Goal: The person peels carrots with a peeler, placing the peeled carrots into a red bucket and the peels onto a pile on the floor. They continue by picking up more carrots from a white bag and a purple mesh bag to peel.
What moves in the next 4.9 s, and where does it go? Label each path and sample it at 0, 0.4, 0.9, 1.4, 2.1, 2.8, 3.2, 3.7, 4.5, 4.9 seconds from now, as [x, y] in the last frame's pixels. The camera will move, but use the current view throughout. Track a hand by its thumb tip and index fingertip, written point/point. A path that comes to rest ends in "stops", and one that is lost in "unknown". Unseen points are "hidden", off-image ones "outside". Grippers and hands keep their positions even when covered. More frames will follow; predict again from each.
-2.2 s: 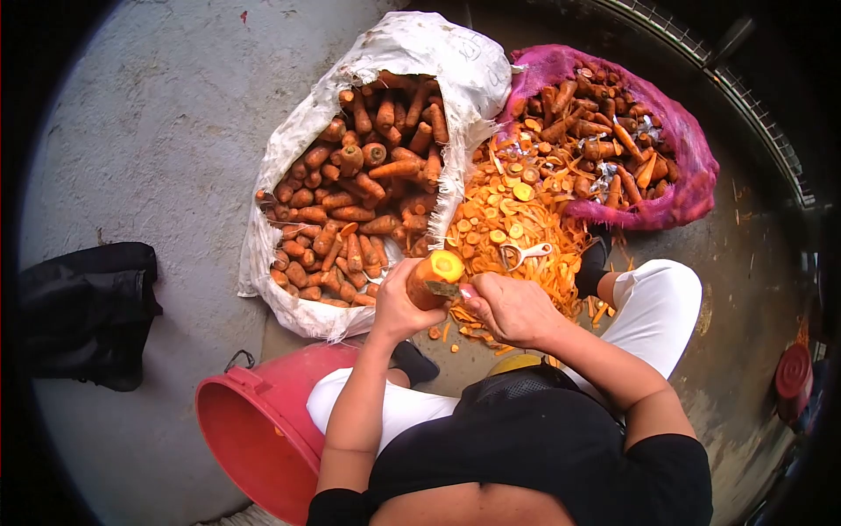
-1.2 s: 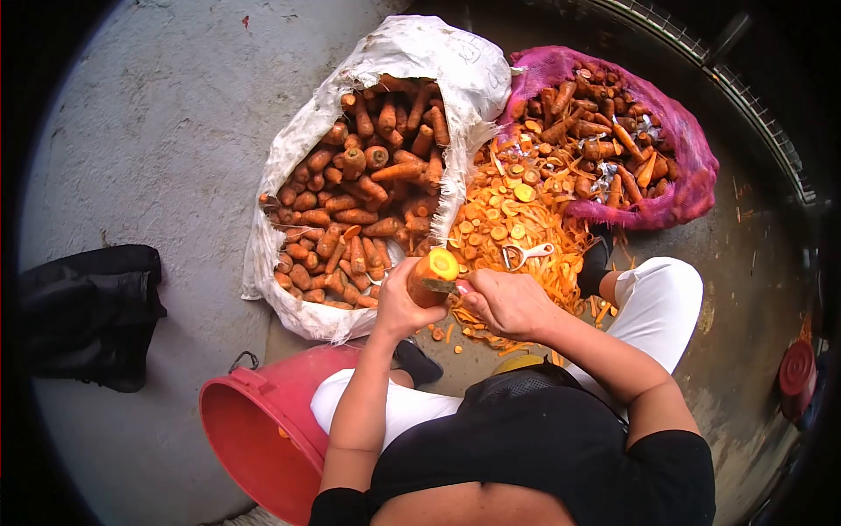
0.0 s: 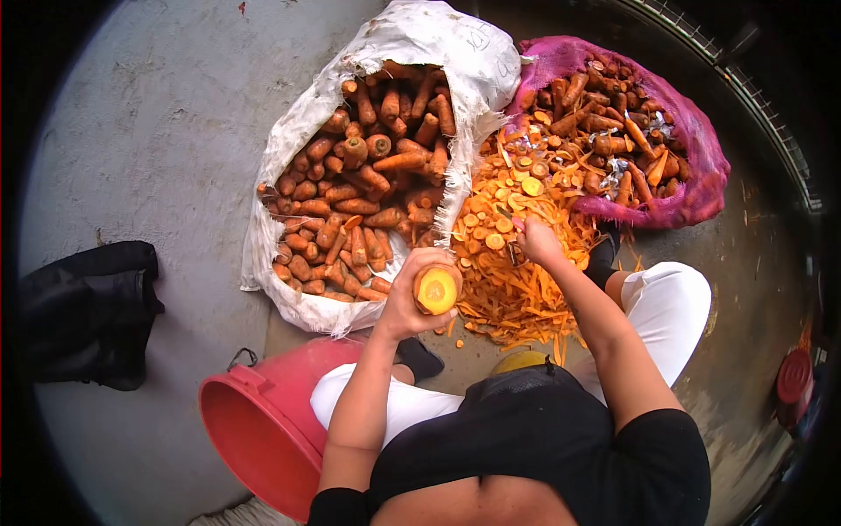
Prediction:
large thick carrot: [435, 288] [444, 283] [432, 273] [427, 285] [454, 305] [483, 311] [494, 323] [482, 334] [484, 318] [479, 328]
red-handled knife: [515, 222] [522, 201] [536, 212] stops
white Y-shaped peeler: [520, 251] [520, 251] [520, 251] [538, 261] [548, 293] [497, 414] [514, 422] [511, 367] [538, 423] [516, 419]
left hand: [455, 310]/[449, 263] [445, 305]/[455, 260] [395, 249]/[434, 243] [393, 259]/[428, 253] [415, 281]/[462, 275] [456, 280]/[486, 269] [471, 286]/[501, 280] [457, 290]/[490, 278] [456, 284]/[491, 278] [450, 290]/[482, 279]
right hand: [525, 234]/[528, 229] [522, 231]/[528, 219] [527, 255]/[534, 240] [535, 257]/[540, 248] [541, 234]/[533, 224] [488, 295]/[525, 302] [495, 309]/[531, 313] [482, 269]/[507, 277] [487, 314]/[524, 317] [477, 313]/[512, 314]

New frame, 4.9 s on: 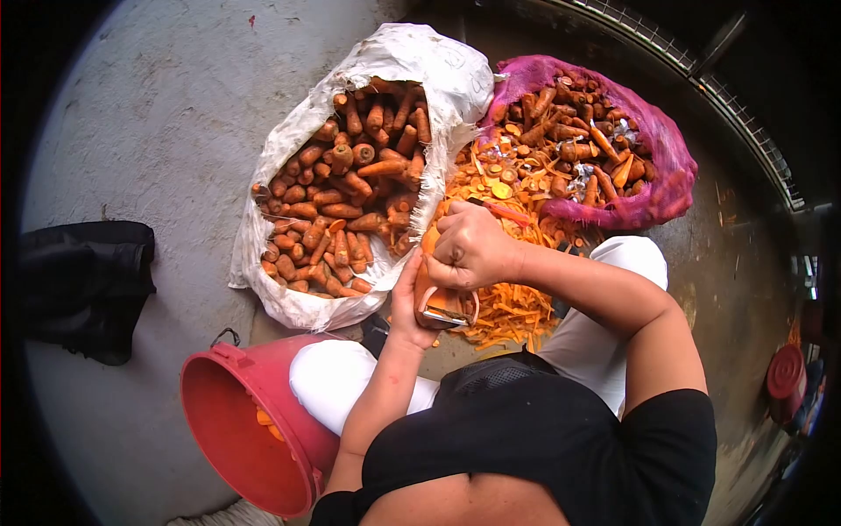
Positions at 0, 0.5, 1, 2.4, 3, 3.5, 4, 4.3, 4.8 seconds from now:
white Y-shaped peeler: [448, 301] [478, 190] [454, 294] [451, 313] [489, 188] [453, 301] [479, 199] [465, 216] [453, 300]
left hand: [413, 252]/[440, 243] [401, 253]/[437, 247] [419, 250]/[453, 249] [416, 265]/[448, 262] [398, 272]/[435, 263] [418, 259]/[448, 255] [402, 273]/[435, 267] [396, 269]/[432, 260] [415, 260]/[445, 250]
right hand: [433, 263]/[464, 266] [458, 164]/[472, 182] [441, 255]/[474, 261] [443, 276]/[472, 284] [477, 158]/[491, 175] [439, 265]/[469, 271] [463, 173]/[483, 184] [447, 184]/[469, 207] [440, 264]/[468, 270]

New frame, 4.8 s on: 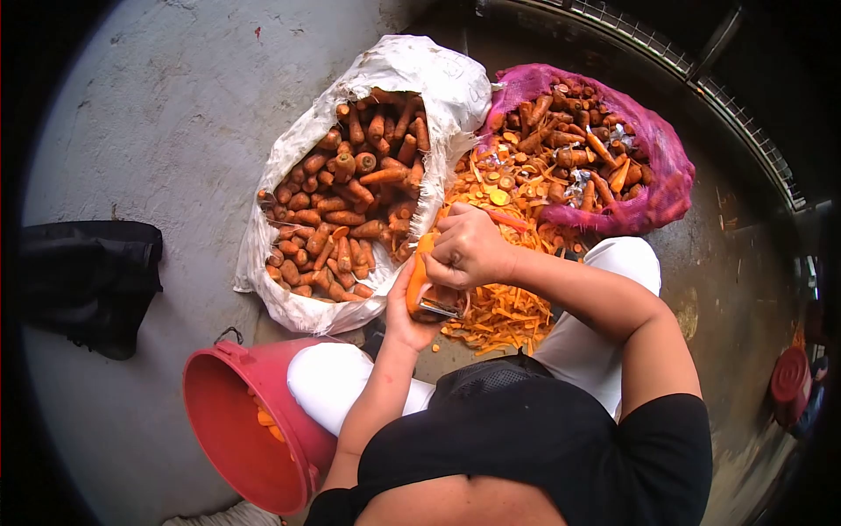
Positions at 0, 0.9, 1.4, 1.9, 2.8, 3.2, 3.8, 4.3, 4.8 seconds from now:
white Y-shaped peeler: [443, 296] [438, 294] [435, 300] [459, 210] [482, 185] [435, 306] [423, 290] [445, 243] [437, 300]
left hand: [409, 259]/[438, 250] [397, 260]/[429, 255] [399, 261]/[429, 250] [391, 265]/[431, 257] [397, 269]/[436, 265] [399, 260]/[437, 263] [391, 254]/[419, 250] [395, 268]/[428, 263] [401, 267]/[433, 264]
right hand: [430, 262]/[457, 268] [425, 258]/[456, 265] [420, 263]/[446, 270] [450, 175]/[465, 197] [468, 150]/[483, 172] [424, 271]/[454, 278] [407, 255]/[432, 259] [439, 204]/[455, 222] [424, 252]/[451, 262]

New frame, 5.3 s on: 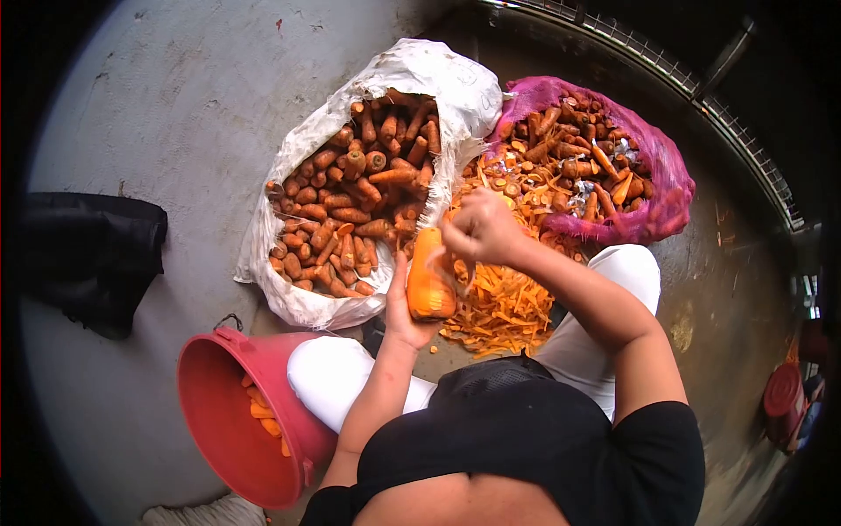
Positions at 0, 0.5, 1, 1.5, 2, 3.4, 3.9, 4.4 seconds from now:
large thick carrot: [430, 275] [431, 282] [425, 280] [433, 286] [426, 276] [430, 289] [437, 294] [424, 290]
white Y-shaped peeler: [451, 267] [444, 298] [472, 219] [447, 308] [466, 221] [447, 314] [494, 192] [438, 319]
left hand: [401, 256]/[438, 252] [412, 263]/[439, 259] [400, 266]/[435, 259] [410, 265]/[440, 262] [397, 259]/[433, 253] [411, 272]/[437, 264] [413, 276]/[450, 273] [406, 274]/[435, 265]
right hand: [445, 228]/[463, 244] [431, 263]/[459, 270] [462, 190]/[467, 208] [435, 274]/[461, 282] [453, 189]/[456, 203] [436, 279]/[465, 284] [484, 160]/[496, 178] [427, 281]/[457, 289]

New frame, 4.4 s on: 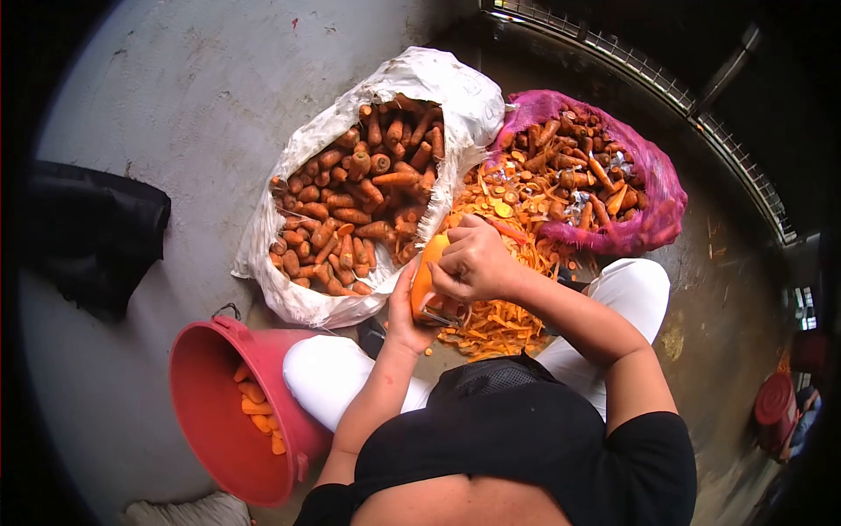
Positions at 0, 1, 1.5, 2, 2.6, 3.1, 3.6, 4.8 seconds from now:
white Y-shaped peeler: [447, 305] [426, 315] [490, 199] [440, 286] [474, 207] [450, 263] [460, 234] [443, 292]
left hand: [415, 263]/[443, 257] [400, 272]/[430, 266] [394, 269]/[431, 264] [409, 258]/[435, 254] [403, 256]/[441, 252] [416, 259]/[444, 254] stops
right hand: [437, 268]/[465, 277] [417, 275]/[446, 286] [482, 164]/[493, 185] [433, 253]/[459, 261] [465, 174]/[473, 194] [448, 226]/[474, 241] [455, 197]/[474, 216] [438, 259]/[465, 268]

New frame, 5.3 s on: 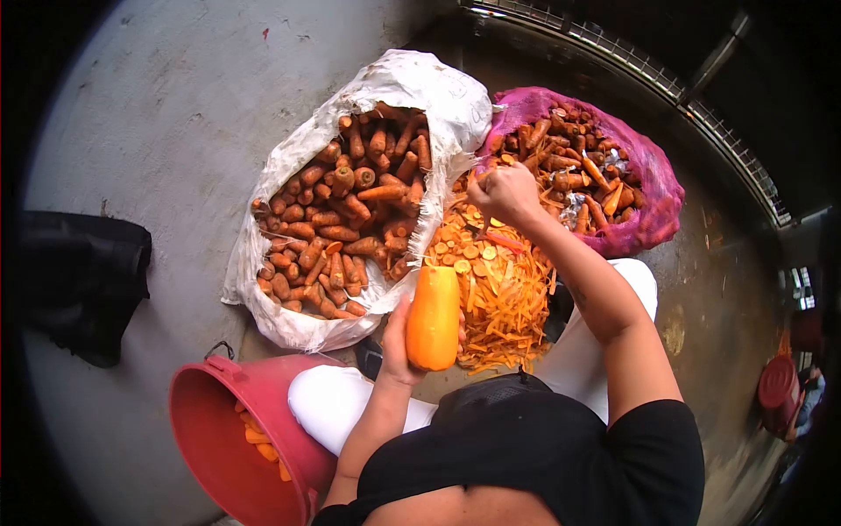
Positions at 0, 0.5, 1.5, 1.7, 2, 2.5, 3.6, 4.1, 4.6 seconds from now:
white Y-shaped peeler: [485, 214] [444, 339] [449, 341] [454, 268] [481, 220] [448, 334] [446, 328] [493, 213] [456, 285]
right hand: [474, 180]/[489, 204] [435, 302]/[466, 311] [438, 302]/[468, 309] [455, 226]/[479, 245] [468, 190]/[486, 213] [438, 294]/[470, 304] [438, 292]/[468, 301] [486, 179]/[503, 198] [435, 249]/[466, 272]

